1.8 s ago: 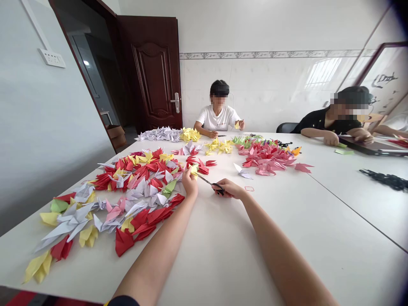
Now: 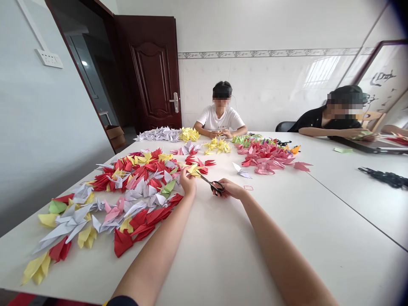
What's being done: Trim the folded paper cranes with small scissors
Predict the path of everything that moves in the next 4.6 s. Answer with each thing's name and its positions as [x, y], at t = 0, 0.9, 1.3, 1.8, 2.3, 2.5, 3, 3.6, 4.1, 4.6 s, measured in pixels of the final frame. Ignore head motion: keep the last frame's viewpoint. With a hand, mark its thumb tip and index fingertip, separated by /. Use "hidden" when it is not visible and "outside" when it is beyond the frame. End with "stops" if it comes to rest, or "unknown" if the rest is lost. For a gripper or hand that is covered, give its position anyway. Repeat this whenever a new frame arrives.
small black-handled scissors: [212, 184] [212, 183] [215, 182] [213, 184] [218, 170] [222, 171] [218, 176] [218, 174] stops
yellow paper crane: [193, 171] [192, 171] [186, 170] [190, 167] [210, 150] [214, 145] hidden hidden hidden hidden
left hand: [193, 175]/[192, 166] [195, 172]/[194, 169] [188, 171]/[187, 169] [188, 168]/[189, 170] stops
right hand: [211, 183]/[214, 194] [212, 185]/[214, 192] [215, 182]/[217, 190] [211, 186]/[215, 191] [218, 175]/[220, 177] [218, 172]/[225, 180] [214, 179]/[224, 184] [215, 177]/[224, 183] stops

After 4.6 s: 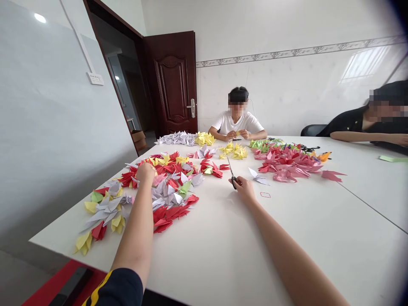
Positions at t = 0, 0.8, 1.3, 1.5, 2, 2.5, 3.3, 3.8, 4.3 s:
yellow paper crane: hidden [223, 182] [228, 185] [229, 186] [226, 187] [206, 178] [218, 184] stops
left hand: [156, 169]/[154, 169] [222, 185]/[224, 186] [229, 185]/[229, 190] [229, 184]/[230, 190] [225, 190]/[227, 186] [204, 181]/[209, 178] [216, 186]/[216, 180] [216, 186]/[217, 186] unknown
right hand: [229, 179]/[238, 186] [233, 175]/[237, 184] [230, 179]/[235, 185] [231, 179]/[234, 184] [234, 176]/[235, 181] [233, 177]/[235, 183] [230, 179]/[235, 185] [242, 180]/[242, 181] [235, 184]/[235, 183]

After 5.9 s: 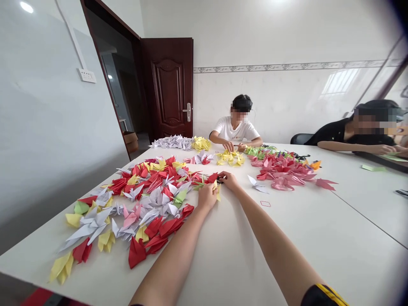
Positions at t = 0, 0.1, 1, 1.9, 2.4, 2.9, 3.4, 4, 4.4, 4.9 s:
small black-handled scissors: [219, 178] [221, 180] [229, 179] [238, 198] [234, 203] [233, 204] [233, 203] [233, 201] [234, 199] [233, 202]
yellow paper crane: [217, 191] [218, 190] [218, 190] [214, 184] [211, 185] [210, 182] stops
red paper crane: [212, 178] [213, 178] hidden [222, 181] stops
left hand: [215, 189]/[216, 191] [217, 188]/[219, 190] [219, 186]/[217, 190] [216, 188]/[213, 183] [213, 188]/[214, 178] [211, 187]/[212, 176] [211, 188]/[215, 176] [212, 184]/[214, 178] stops
right hand: [221, 179]/[218, 177] [222, 182]/[218, 179] [233, 180]/[235, 181] [234, 205]/[236, 208] [236, 206]/[236, 211] [234, 205]/[234, 211] [234, 204]/[235, 211] [236, 203]/[236, 209] [236, 203]/[236, 208] [236, 203]/[235, 213]

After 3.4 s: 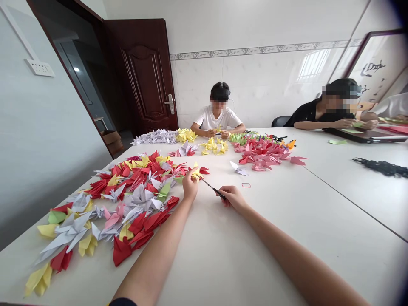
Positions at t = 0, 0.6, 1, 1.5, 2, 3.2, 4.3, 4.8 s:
small black-handled scissors: [215, 190] [216, 189] [216, 187] [214, 190] [214, 189] [217, 188] [214, 188] [223, 182]
yellow paper crane: [196, 173] [196, 172] [195, 171] [196, 172] [197, 170] [190, 171] [198, 164] [214, 148]
left hand: [194, 179]/[198, 167] [195, 175]/[197, 169] [195, 175]/[195, 169] [196, 175]/[197, 170] [195, 175]/[197, 171] [191, 172]/[189, 172] stops
right hand: [217, 191]/[217, 197] [218, 189]/[218, 196] [218, 190]/[218, 194] [217, 190]/[217, 199] [217, 189]/[217, 199] [216, 190]/[221, 195] [217, 196]/[220, 196] [220, 186]/[229, 193]

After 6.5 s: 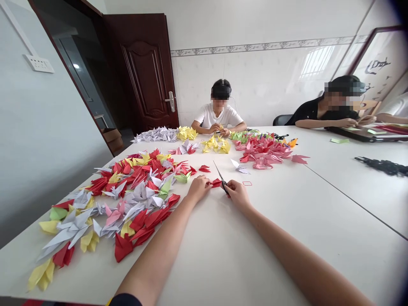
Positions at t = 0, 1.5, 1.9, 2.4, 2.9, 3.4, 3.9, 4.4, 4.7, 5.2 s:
small black-handled scissors: [223, 181] [230, 178] [219, 183] [214, 191] stops
red paper crane: [215, 183] [217, 183] [205, 174] [198, 173] [198, 172] [197, 172] stops
left hand: [211, 185]/[213, 186] [220, 186]/[217, 175] [208, 175]/[204, 169] [198, 175]/[196, 166] [197, 175]/[197, 165] [197, 175]/[196, 170] [197, 174]/[196, 169] [192, 171]/[196, 165] stops
right hand: [221, 184]/[228, 191] [221, 187]/[229, 186] [219, 188]/[223, 194] [213, 192]/[219, 200] stops

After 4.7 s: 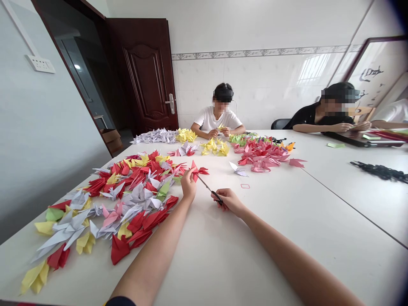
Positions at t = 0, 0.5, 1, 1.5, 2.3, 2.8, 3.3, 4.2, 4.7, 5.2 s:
small black-handled scissors: [212, 192] [212, 191] [212, 191] [212, 193] [215, 186] [215, 187] [213, 188] [241, 177] [235, 177] [233, 177]
red paper crane: [194, 171] [194, 171] [195, 170] [197, 171] [190, 173] [189, 172] [193, 173] [252, 157] hidden hidden
left hand: [190, 175]/[196, 168] [190, 174]/[195, 168] [191, 173]/[194, 167] [191, 177]/[198, 169] [191, 170]/[190, 172] [191, 171]/[189, 172] [195, 171]/[192, 173] [194, 170]/[195, 173] [206, 185]/[205, 172] [209, 182]/[209, 176]
right hand: [211, 194]/[216, 202] [211, 194]/[216, 201] [211, 194]/[216, 201] [210, 195]/[215, 201] [214, 192]/[218, 194] [214, 192]/[217, 195] [214, 194]/[217, 196] [238, 174]/[238, 181] [232, 178]/[235, 184] [231, 179]/[233, 184]

